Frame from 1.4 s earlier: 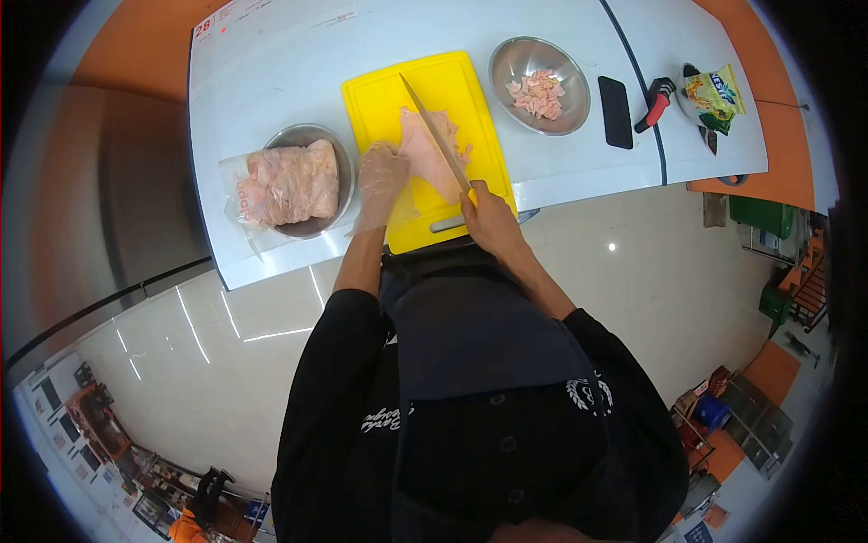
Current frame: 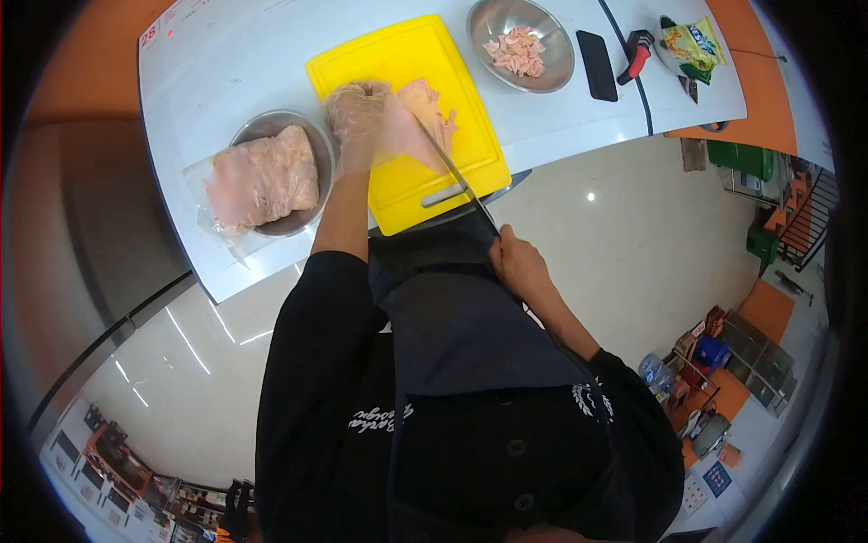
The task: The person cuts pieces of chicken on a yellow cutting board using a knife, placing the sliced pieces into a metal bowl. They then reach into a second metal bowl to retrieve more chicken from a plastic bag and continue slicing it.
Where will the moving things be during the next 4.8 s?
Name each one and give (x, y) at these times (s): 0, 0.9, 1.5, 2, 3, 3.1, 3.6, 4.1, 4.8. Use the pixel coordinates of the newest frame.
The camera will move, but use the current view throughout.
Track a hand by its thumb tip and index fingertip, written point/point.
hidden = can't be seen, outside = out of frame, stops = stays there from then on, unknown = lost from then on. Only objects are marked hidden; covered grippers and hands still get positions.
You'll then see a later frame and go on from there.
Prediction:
long knife with yellow handle: (469, 191) (458, 141) (466, 140) (506, 146) (490, 127) (499, 127) (483, 134) (483, 133) (473, 116)
large piece of raw chicken skin: (427, 122) (427, 123) (428, 114) (428, 128) (414, 124) (415, 122) (425, 104) (411, 106) (415, 105)
narrow strip of raw chicken skin: hidden (389, 109) (361, 48) (368, 70) stops
left hand: (383, 86)/(374, 92) (396, 121)/(383, 133) (356, 68)/(355, 59) (413, 100)/(401, 97) (391, 140)/(396, 147) (392, 149)/(388, 160) (439, 97)/(418, 103) (385, 96)/(379, 82) (405, 94)/(396, 88)
right hand: (494, 243)/(505, 243) (491, 187)/(499, 186) (501, 184)/(506, 183) (534, 193)/(539, 197) (522, 171)/(528, 173) (528, 172)/(535, 176) (515, 180)/(523, 182) (520, 178)/(527, 180) (510, 158)/(517, 158)

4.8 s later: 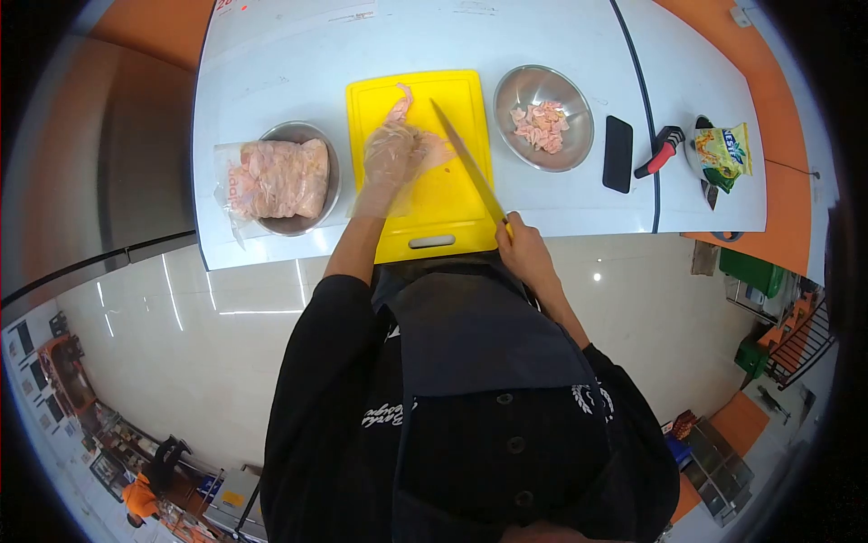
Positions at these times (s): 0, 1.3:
long knife with yellow handle: (477, 178) (439, 141)
left hand: (423, 141)/(418, 133) (434, 189)/(429, 166)
right hand: (499, 226)/(507, 226) (483, 140)/(485, 133)

